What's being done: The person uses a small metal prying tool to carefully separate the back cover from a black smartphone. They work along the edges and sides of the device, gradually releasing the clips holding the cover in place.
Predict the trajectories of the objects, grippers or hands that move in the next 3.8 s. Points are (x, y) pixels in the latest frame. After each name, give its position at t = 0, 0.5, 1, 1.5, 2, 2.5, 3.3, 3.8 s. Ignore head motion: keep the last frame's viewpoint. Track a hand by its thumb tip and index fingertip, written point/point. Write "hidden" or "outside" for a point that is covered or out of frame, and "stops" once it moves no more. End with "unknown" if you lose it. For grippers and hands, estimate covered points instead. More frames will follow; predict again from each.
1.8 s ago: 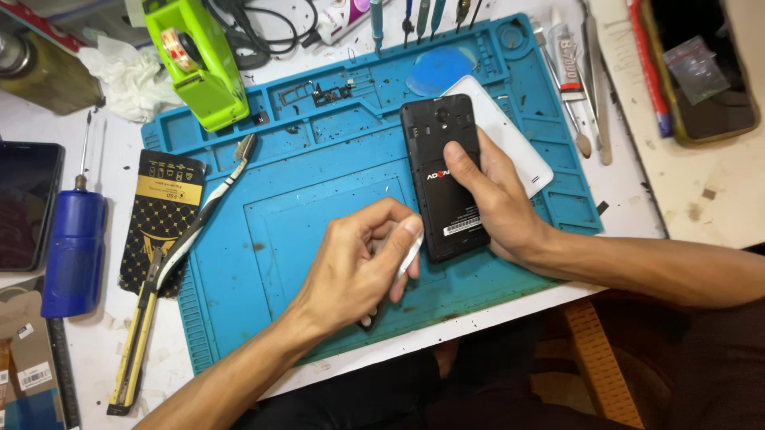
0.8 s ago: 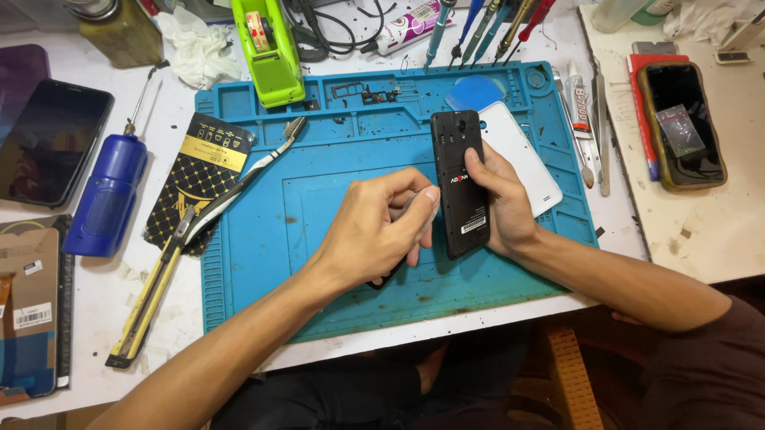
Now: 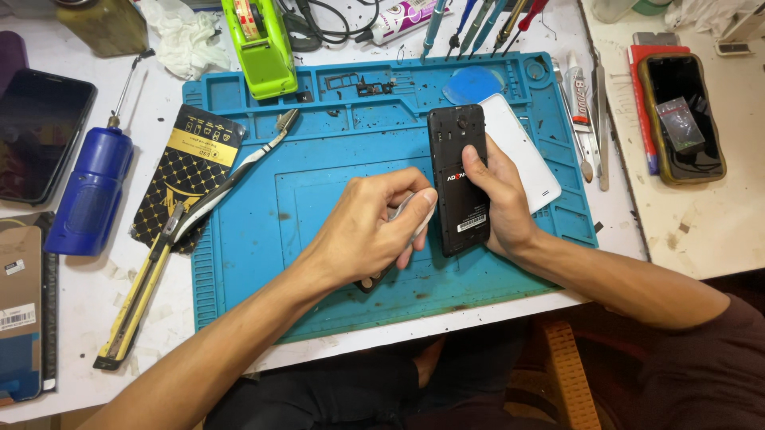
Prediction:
black smartphone: (460, 179) (460, 178) (460, 180) (461, 185) (465, 184) (463, 186) (472, 168) (466, 168)
thin silver and black prying card: (397, 235) (401, 234) (403, 241) (407, 244) (407, 248) (409, 245) (406, 222) hidden
left hand: (429, 195)/(435, 221) (430, 189)/(439, 215) (433, 193)/(442, 217) (440, 196)/(449, 221) (439, 198)/(447, 224) (449, 200)/(433, 230) (440, 193)/(425, 212) (445, 212)/(431, 235)
right hand: (470, 146)/(450, 137) (471, 146)/(452, 139) (468, 146)/(444, 141) (467, 150)/(441, 148) (472, 151)/(449, 142) (469, 153)/(446, 157) (480, 147)/(462, 126) (474, 141)/(454, 127)

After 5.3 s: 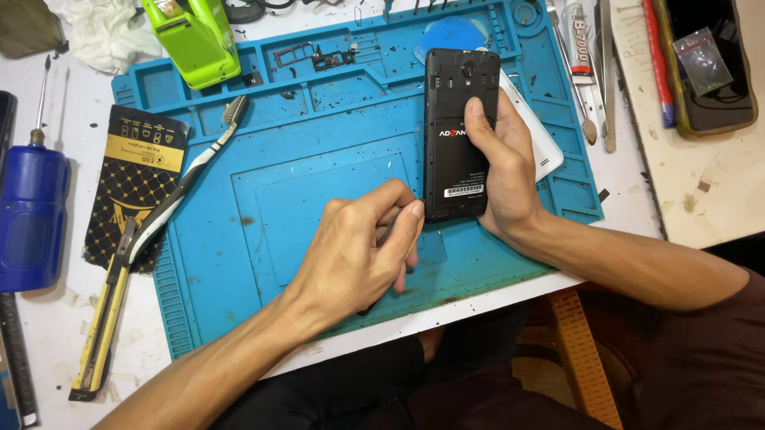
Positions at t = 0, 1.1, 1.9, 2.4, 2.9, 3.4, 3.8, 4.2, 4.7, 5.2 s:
black smartphone: (459, 135) (460, 137) (462, 134) (448, 144) (452, 140) (463, 133) (462, 131) (455, 133) (442, 142) (441, 145)
thin silver and black prying card: (385, 239) (390, 237) (391, 235) (383, 245) (387, 242) (390, 248) (393, 252) (395, 256) (397, 265) (390, 267)
left hand: (420, 208)/(413, 239) (429, 211)/(415, 241) (434, 211)/(421, 241) (423, 223)/(407, 257) (430, 218)/(413, 249) (437, 217)/(423, 235) (433, 212)/(418, 240) (435, 199)/(419, 236) (434, 207)/(421, 243) (423, 222)/(417, 256)
right hand: (472, 99)/(450, 82) (473, 98)/(447, 86) (477, 99)/(450, 86) (457, 108)/(435, 99) (464, 104)/(438, 95) (477, 99)/(452, 85) (476, 99)/(454, 83) (464, 97)/(435, 96) (442, 104)/(434, 133) (443, 108)/(426, 131)

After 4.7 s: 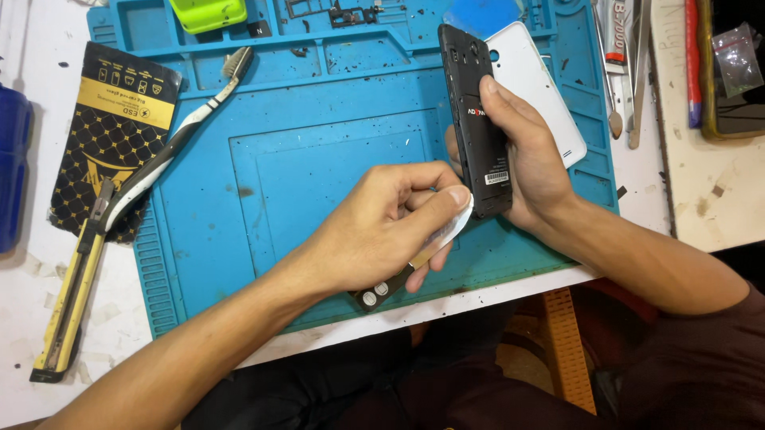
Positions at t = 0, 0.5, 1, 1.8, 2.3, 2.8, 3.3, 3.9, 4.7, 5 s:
black smartphone: (476, 121) (474, 124) (483, 127) (486, 127) (499, 133) (508, 125) (497, 135) (503, 132) (473, 150) (470, 149)
thin silver and black prying card: (422, 253) (413, 255) (401, 239) (408, 246) (423, 243) hidden hidden hidden (430, 208) (425, 206)
left hand: (468, 192)/(450, 231) (454, 208)/(445, 245) (437, 215)/(407, 247) (455, 213)/(437, 246) (474, 232)/(457, 247) (501, 245)/(472, 191) (502, 245)/(476, 209) (491, 240)/(475, 205) (467, 204)/(472, 139) (461, 196)/(469, 122)
right hand: (482, 77)/(467, 110) (484, 81)/(458, 108) (500, 91)/(476, 74) (498, 87)/(467, 75) (482, 145)/(480, 101) (499, 134)/(483, 96) (490, 145)/(472, 102) (502, 145)/(466, 103) (470, 170)/(438, 89) (467, 169)/(431, 93)

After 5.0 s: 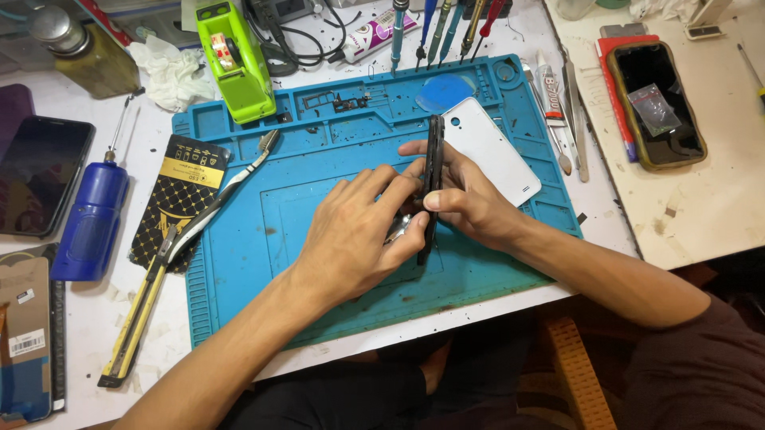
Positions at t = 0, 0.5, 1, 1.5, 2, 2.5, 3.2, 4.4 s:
black smartphone: (432, 188) (437, 180) (441, 188) (446, 185) (451, 182) (440, 190) (432, 195) (424, 209)
thin silver and black prying card: (398, 228) (406, 228) (408, 228) (385, 239) (358, 243) (380, 229) (377, 232) (374, 237)
left hand: (424, 219)/(423, 166) (418, 218)/(414, 199) (426, 220)/(409, 211) (381, 264)/(371, 237) (369, 234)/(374, 235) (411, 215)/(410, 220) (403, 210)/(402, 218) (397, 197)/(387, 225)
right hand: (428, 200)/(402, 152) (428, 202)/(425, 116) (440, 205)/(430, 100) (444, 211)/(433, 105) (447, 205)/(436, 116) (427, 217)/(424, 130) (411, 216)/(422, 142) (410, 224)/(403, 162)

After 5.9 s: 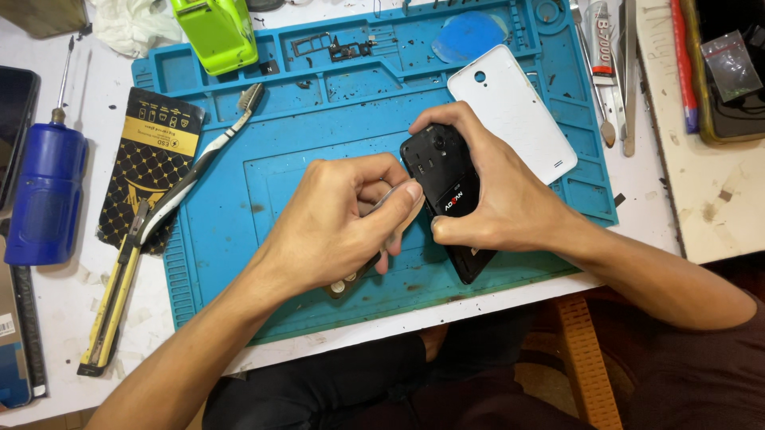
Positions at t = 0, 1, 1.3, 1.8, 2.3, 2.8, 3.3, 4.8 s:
black smartphone: (449, 201) (457, 205) (453, 204) (460, 196) (489, 142) (491, 143) (492, 139) (494, 147)
thin silver and black prying card: (382, 240) (393, 238) (395, 237) (411, 219) (408, 230) (411, 232) hidden hidden
left hand: (416, 189)/(403, 220) (416, 183)/(406, 216) (418, 183)/(407, 216) (433, 190)/(424, 211) (435, 224)/(427, 227) (436, 226)/(422, 231) (434, 227)/(417, 238) (436, 230)/(421, 239)
right hand: (442, 222)/(416, 136) (446, 227)/(418, 144) (446, 227)/(418, 142) (448, 219)/(436, 121) (476, 156)/(513, 69) (472, 161)/(521, 69) (471, 149)/(524, 64) (464, 157)/(517, 69)

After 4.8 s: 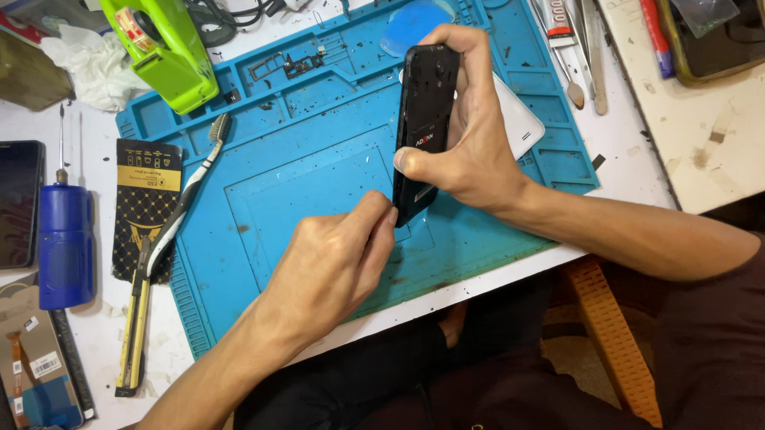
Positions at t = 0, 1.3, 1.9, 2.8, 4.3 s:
black smartphone: (423, 135) (430, 135) (331, 151) (356, 201) (367, 215)
left hand: (393, 222)/(379, 234) (406, 234)/(403, 187) (315, 182)/(286, 121) (363, 232)/(327, 135) (362, 250)/(316, 159)
right hand: (396, 150)/(427, 56) (425, 160)/(427, 55) (389, 181)/(375, 119) (375, 242)/(341, 161) (393, 242)/(366, 163)

